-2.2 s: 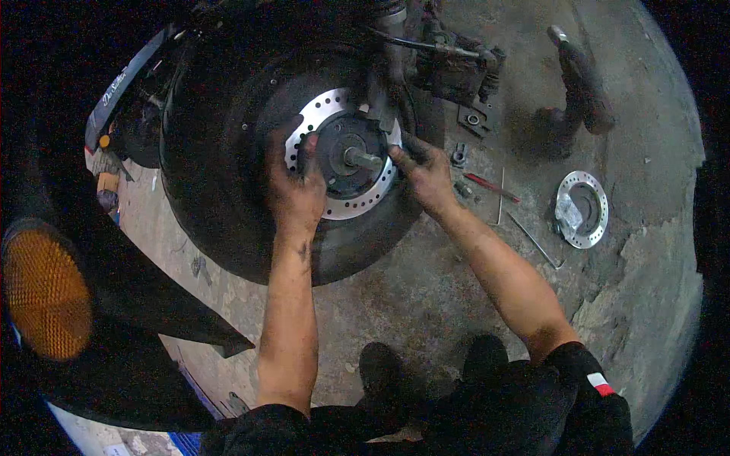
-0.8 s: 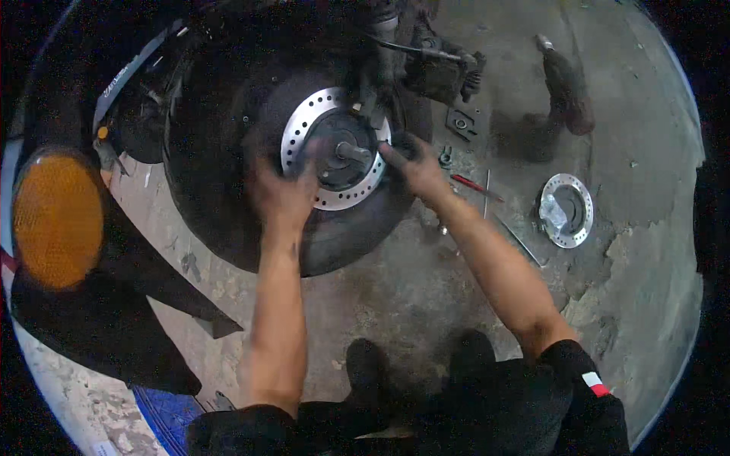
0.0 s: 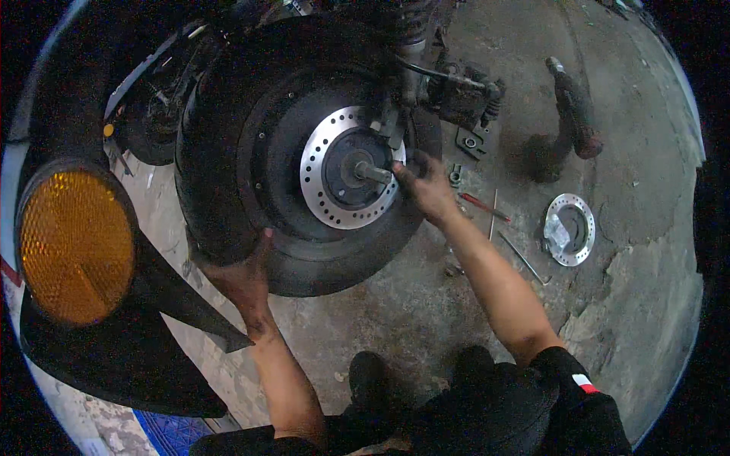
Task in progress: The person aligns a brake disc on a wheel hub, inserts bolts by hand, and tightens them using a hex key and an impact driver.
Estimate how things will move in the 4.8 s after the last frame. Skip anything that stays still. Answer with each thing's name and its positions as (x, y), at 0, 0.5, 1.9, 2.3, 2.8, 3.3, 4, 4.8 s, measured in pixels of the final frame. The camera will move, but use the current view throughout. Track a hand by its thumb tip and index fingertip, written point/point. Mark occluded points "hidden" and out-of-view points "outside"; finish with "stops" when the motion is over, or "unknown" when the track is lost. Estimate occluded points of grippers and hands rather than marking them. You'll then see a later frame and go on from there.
left hand: (271, 227)/(194, 224) (307, 209)/(221, 209) (338, 173)/(304, 157) (337, 168)/(298, 150) (334, 172)/(298, 152) (332, 166)/(299, 153) (335, 170)/(299, 153) (332, 172)/(289, 153)
right hand: (393, 162)/(409, 152) (393, 162)/(410, 152) (456, 231)/(456, 222) (362, 159)/(357, 142) (357, 152)/(362, 148) (356, 154)/(366, 156) (358, 159)/(363, 156) (350, 158)/(360, 153)

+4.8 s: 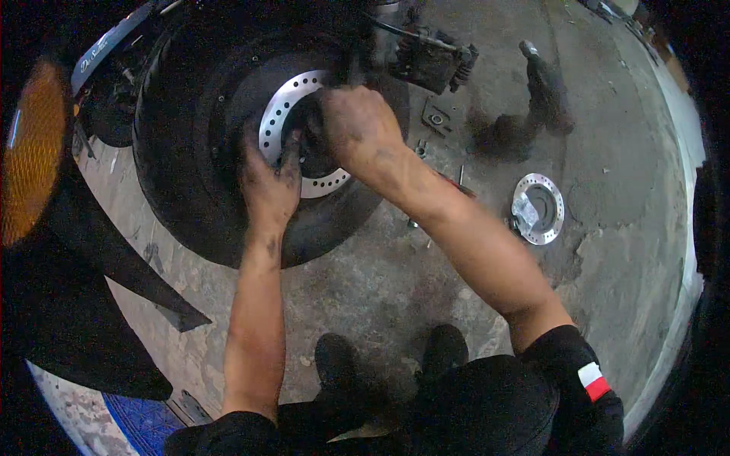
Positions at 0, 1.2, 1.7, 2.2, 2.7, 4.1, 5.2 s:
left hand: (298, 133)/(255, 115) (291, 131)/(275, 132) (291, 129)/(255, 121) (295, 129)/(259, 116) (296, 123)/(271, 116) (300, 120)/(275, 112) (306, 118)/(276, 106)
right hand: (317, 119)/(327, 117) (376, 135)/(371, 139) (359, 125)/(367, 126) (360, 123)/(378, 120) (326, 107)/(331, 101) (325, 112)/(332, 100) (326, 116)/(332, 101)

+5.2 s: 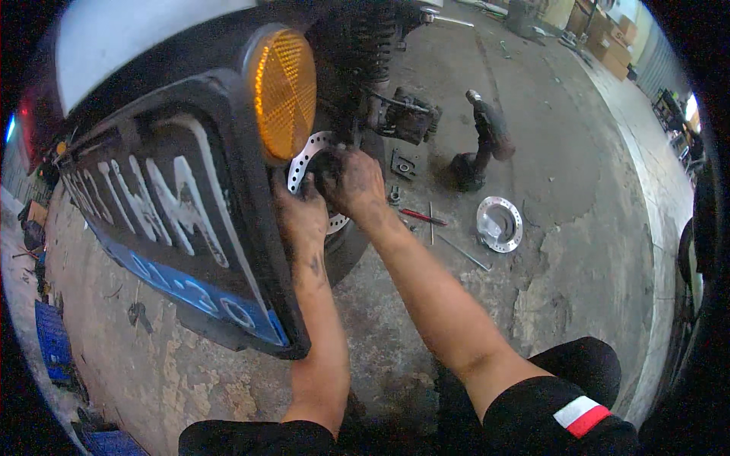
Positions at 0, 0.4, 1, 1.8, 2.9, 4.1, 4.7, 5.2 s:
left hand: (312, 170)/(283, 160) (314, 168)/(287, 157) (320, 159)/(295, 153) (311, 165)/(281, 156) (307, 206)/(296, 205) (302, 207)/(283, 205) stops
right hand: (326, 169)/(328, 156) (324, 164)/(330, 147) (332, 161)/(335, 154) (327, 162)/(334, 156) (328, 206)/(330, 198) (315, 215)/(316, 202) (316, 212)/(320, 198) (316, 216)/(319, 206)

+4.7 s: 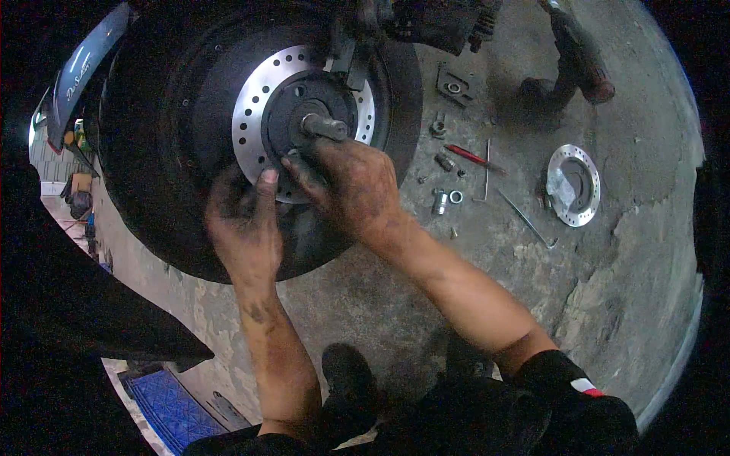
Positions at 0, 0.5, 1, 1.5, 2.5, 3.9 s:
left hand: (273, 166)/(256, 163) (271, 168)/(254, 162) (271, 168)/(248, 159) (283, 92)/(231, 74) (269, 92)/(237, 79) (268, 91)/(237, 75)
right hand: (300, 169)/(307, 147) (302, 174)/(306, 159) (317, 175)/(318, 148) (385, 126)/(398, 113) (352, 130)/(358, 111) (349, 140)/(347, 120)

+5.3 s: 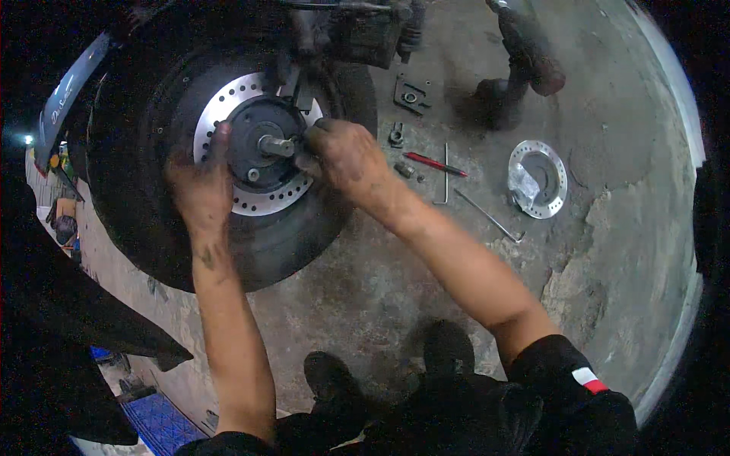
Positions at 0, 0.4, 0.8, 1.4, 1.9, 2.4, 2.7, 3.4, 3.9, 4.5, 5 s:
short silver bolt: hidden hidden (414, 238) (414, 238) (342, 167) hidden hidden hidden hidden hidden (242, 122)
left hand: (223, 123)/(196, 112) (220, 129)/(196, 112) (220, 128)/(192, 115) (220, 128)/(191, 117) (223, 126)/(197, 117) (228, 123)/(208, 115) (223, 123)/(207, 115) (224, 123)/(208, 112) (229, 123)/(214, 114) (230, 124)/(211, 116) (230, 129)/(206, 119)
right hand: (303, 160)/(306, 139) (293, 160)/(296, 140) (408, 140)/(410, 137) (417, 195)/(424, 193) (364, 179)/(366, 159) (260, 128)/(255, 116) (261, 128)/(254, 118) (255, 125)/(265, 123) (268, 118)/(279, 118) (270, 126)/(275, 117) (374, 95)/(386, 86)

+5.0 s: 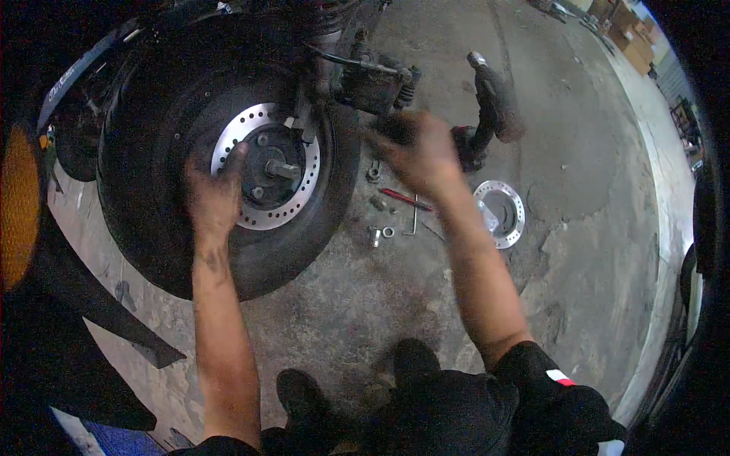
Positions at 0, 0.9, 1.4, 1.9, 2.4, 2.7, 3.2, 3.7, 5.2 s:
long L-shaped hex key: (433, 231) (379, 202) (367, 185) (354, 166) (338, 145) (344, 141) (312, 149) (308, 148) (325, 137)
left hand: (245, 144)/(221, 130) (352, 171)/(349, 166) (300, 167)/(289, 159) (334, 154)/(348, 136) (312, 129)/(332, 111) (322, 129)/(338, 113) (257, 139)/(230, 140) (256, 120)/(221, 106) (250, 119)/(231, 103)
right hand: (372, 134)/(381, 127) (412, 221)/(404, 202) (378, 163)/(365, 145) (358, 164)/(343, 140) (389, 196)/(363, 149) (386, 140)/(394, 113) (388, 161)/(390, 139) (380, 175)/(375, 142) (388, 109)/(394, 125)

